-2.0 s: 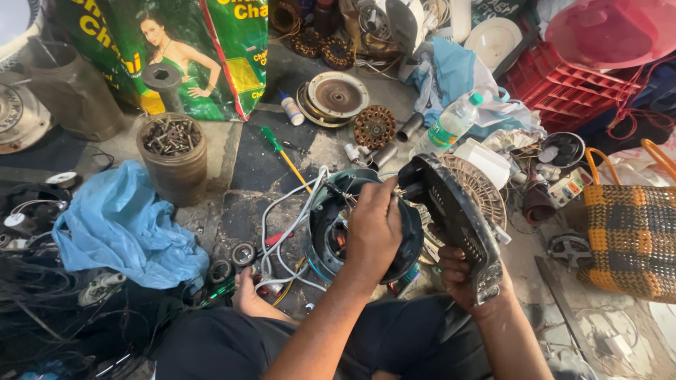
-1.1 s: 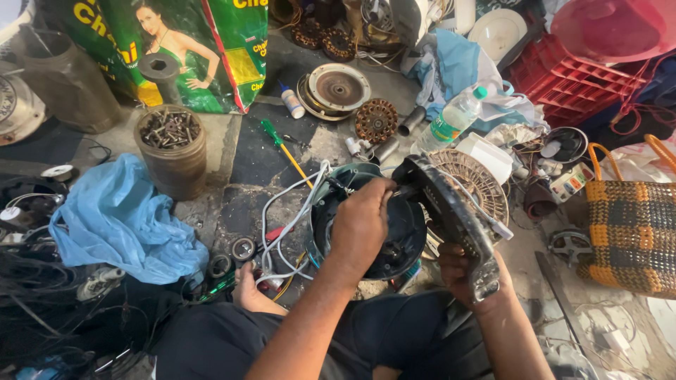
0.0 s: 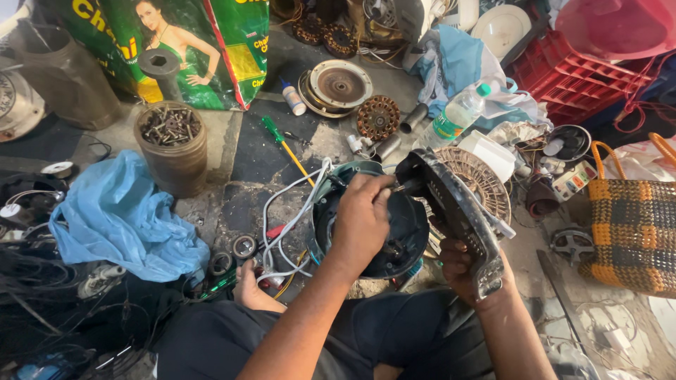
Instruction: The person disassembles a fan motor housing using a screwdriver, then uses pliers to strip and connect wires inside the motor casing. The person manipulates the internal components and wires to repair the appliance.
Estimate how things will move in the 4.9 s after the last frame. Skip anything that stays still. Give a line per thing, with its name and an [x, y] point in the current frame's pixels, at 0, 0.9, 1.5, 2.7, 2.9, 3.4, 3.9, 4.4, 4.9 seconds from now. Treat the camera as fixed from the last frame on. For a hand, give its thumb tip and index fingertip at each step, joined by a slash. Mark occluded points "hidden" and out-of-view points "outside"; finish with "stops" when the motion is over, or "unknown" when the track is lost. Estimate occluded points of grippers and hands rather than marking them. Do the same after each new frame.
black vented base cover: [456, 216] [458, 208] [457, 212] [451, 223] [454, 221] [415, 193] [412, 187] [329, 153] [339, 172]
grey power cord with plug: [287, 224] [287, 224] [287, 224] [287, 224] [287, 224] [287, 224] [496, 198] [443, 166] [457, 175]
left hand: [387, 191]/[393, 180] [387, 194]/[390, 186] [378, 196]/[389, 183] [381, 201]/[382, 199] [387, 200]/[384, 198] [374, 189]/[379, 135] [361, 181]/[378, 166] [305, 192]/[305, 173] [301, 181]/[301, 173]
right hand: [475, 226]/[452, 222] [475, 225]/[449, 222] [475, 225]/[453, 221] [473, 232]/[455, 228] [474, 226]/[457, 227] [458, 196]/[446, 198] [536, 246]/[529, 236] [526, 286]/[533, 270] [500, 226]/[504, 214]

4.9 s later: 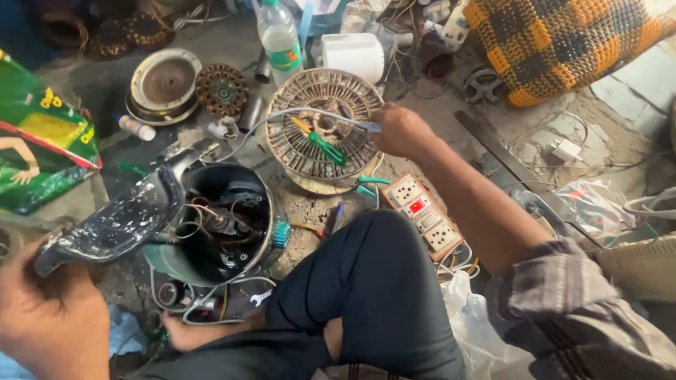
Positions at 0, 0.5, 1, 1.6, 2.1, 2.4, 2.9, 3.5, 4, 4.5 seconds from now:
black vented base cover: [121, 216] [127, 227] [137, 224] [142, 215] [151, 217] stops
grey power cord with plug: [306, 112] [311, 239] [341, 229] [201, 302] stops
left hand: [74, 258]/[61, 253] [71, 266]/[59, 253] [65, 264]/[54, 247] [64, 262]/[44, 246] [65, 269]/[42, 250] [61, 276]/[38, 255] [65, 275]/[41, 257] [62, 279]/[38, 258] [62, 276]/[39, 257] [65, 273]/[42, 253]
right hand: [372, 135]/[373, 120] [416, 203]/[401, 190] [413, 193]/[397, 185] [305, 229]/[306, 209] [307, 223]/[297, 250] [302, 232]/[294, 248] [291, 259]/[297, 237] [291, 253]/[293, 229] [291, 252]/[295, 231] [288, 251]/[293, 225]

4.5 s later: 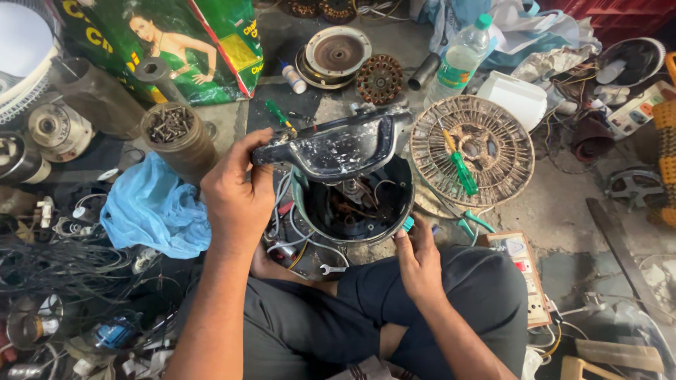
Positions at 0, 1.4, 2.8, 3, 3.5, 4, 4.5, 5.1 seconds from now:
black vented base cover: [338, 146] [333, 139] [337, 105] [365, 127] [383, 94] [387, 98] [383, 102] [421, 112]
grey power cord with plug: [298, 235] [302, 237] [245, 207] stops
left hand: [263, 157]/[263, 134] [266, 142]/[266, 132] [264, 128]/[255, 108] [283, 122]/[286, 95] [319, 136]/[310, 122] [313, 141]/[308, 136] [325, 142]/[316, 139] [298, 166]/[295, 155]
right hand: [398, 230]/[410, 210] [511, 253]/[514, 229] [451, 144]/[488, 101] [399, 127]/[393, 68] [416, 118]/[431, 105] [420, 123]/[435, 113] [421, 126]/[435, 114] [458, 144]/[467, 127]

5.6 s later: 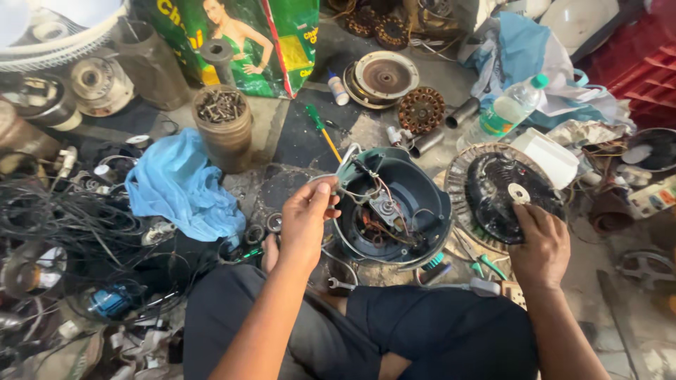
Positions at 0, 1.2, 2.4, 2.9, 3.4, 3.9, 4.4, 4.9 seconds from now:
teal motor housing: [391, 208] [391, 208] [391, 208] [394, 202] [400, 206] [403, 208] stops
grey power cord with plug: [333, 182] [307, 204] [286, 209] [345, 180] [344, 155] [342, 148] [306, 150] [325, 136]
left hand: [326, 186]/[335, 180] [369, 192]/[366, 175] [346, 221]/[346, 219] [352, 155]/[359, 164] [364, 160]/[359, 149] [343, 146]/[347, 138] [337, 134]/[348, 130] [370, 114]/[380, 107]
right hand: [520, 237]/[516, 203] [390, 203]/[389, 198] [369, 226]/[366, 215] [380, 208]/[390, 175] [387, 185]/[391, 182] [389, 187]/[394, 183] [393, 190]/[396, 186] [395, 191]/[398, 187]

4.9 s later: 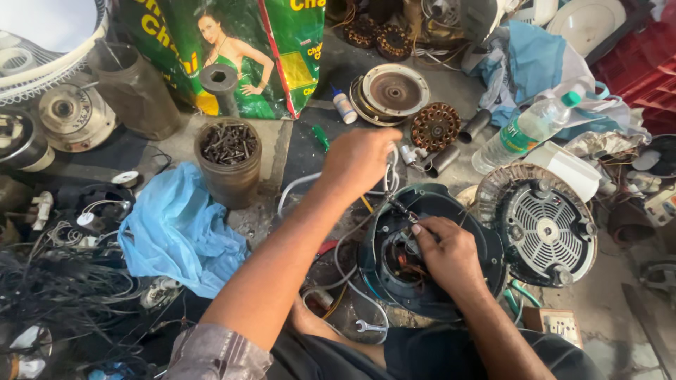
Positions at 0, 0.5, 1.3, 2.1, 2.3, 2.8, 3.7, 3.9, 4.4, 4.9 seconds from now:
teal motor housing: [431, 251] [433, 249] [439, 262] [442, 269] [444, 270] [442, 268] [446, 268] stops
grey power cord with plug: [343, 179] [333, 165] [320, 212] [324, 235] [327, 235] [326, 237] [337, 238] [332, 238] stops
left hand: [388, 146]/[399, 137] [296, 93]/[296, 77] [369, 217]/[368, 211] [370, 260]/[364, 258] [371, 262]/[366, 260] [368, 258]/[362, 253] [373, 261]/[369, 256] [372, 262]/[368, 261] [359, 266]/[359, 256] [363, 270]/[359, 254]
right hand: [419, 229]/[420, 222] [417, 227]/[419, 220] [369, 287]/[387, 269] [407, 332]/[409, 319] [406, 329]/[411, 320] [406, 331]/[410, 318] [409, 331]/[414, 321] [411, 329]/[415, 320] [412, 331]/[415, 322] [421, 320]/[419, 306]

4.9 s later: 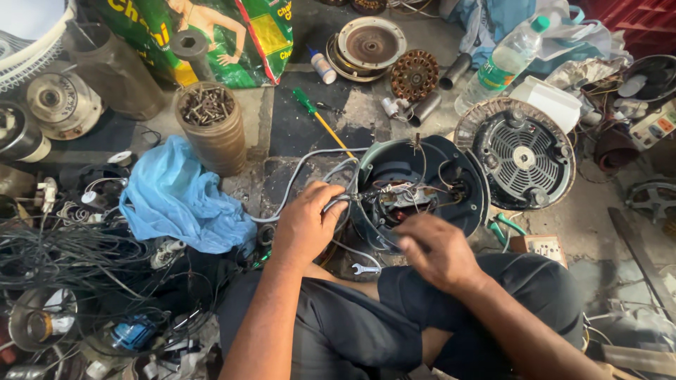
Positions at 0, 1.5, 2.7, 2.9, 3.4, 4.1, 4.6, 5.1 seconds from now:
teal motor housing: [420, 193] [424, 192] [411, 185] [401, 173] [407, 186] [430, 189] stops
grey power cord with plug: [312, 182] [337, 189] [343, 192] [379, 233] [322, 218] [341, 198] stops
red-handled pliers: hidden hidden hidden hidden hidden [330, 198] [271, 132] [494, 312]
left hand: [344, 203]/[339, 190] [396, 177]/[399, 173] [390, 167]/[380, 169] [374, 155]/[367, 156] [389, 168]/[382, 157] [317, 195]/[312, 194] [271, 123]/[260, 120] [500, 298]/[487, 274]
right hand: [400, 240]/[398, 229] [553, 235]/[555, 226] outside outside [528, 257]/[529, 246] [433, 317]/[427, 305] [443, 306]/[437, 292] [522, 306]/[470, 266]

